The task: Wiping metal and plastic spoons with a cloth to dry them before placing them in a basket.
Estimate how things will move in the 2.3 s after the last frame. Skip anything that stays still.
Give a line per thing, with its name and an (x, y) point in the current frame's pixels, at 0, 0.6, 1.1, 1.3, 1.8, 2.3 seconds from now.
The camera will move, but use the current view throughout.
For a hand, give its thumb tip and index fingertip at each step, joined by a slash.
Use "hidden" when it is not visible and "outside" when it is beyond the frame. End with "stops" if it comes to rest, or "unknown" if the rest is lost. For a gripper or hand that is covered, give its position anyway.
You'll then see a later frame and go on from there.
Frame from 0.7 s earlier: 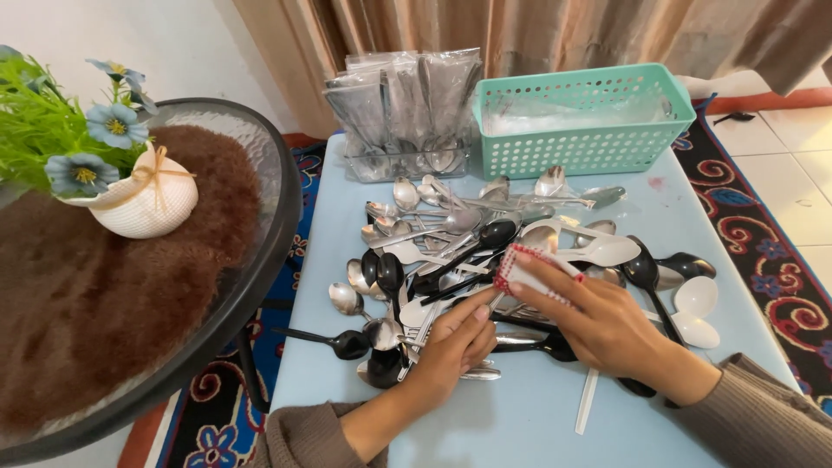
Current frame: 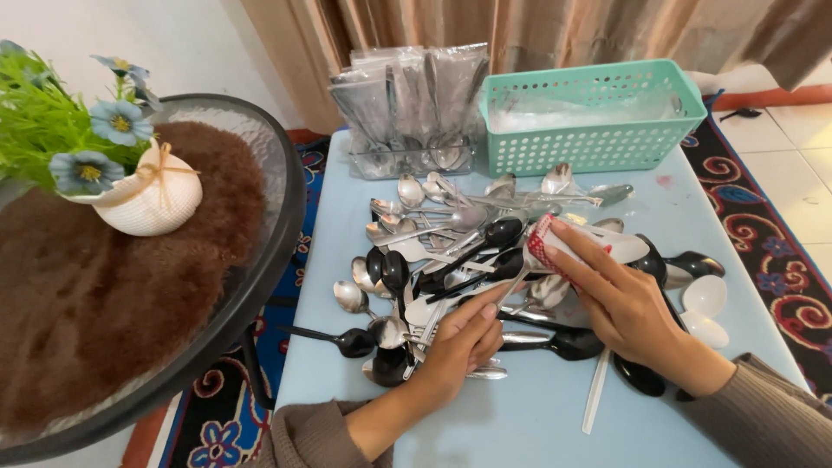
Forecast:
right hand: (585, 278)/(550, 252) (577, 296)/(534, 278) (572, 293)/(532, 272) (580, 285)/(540, 262) stops

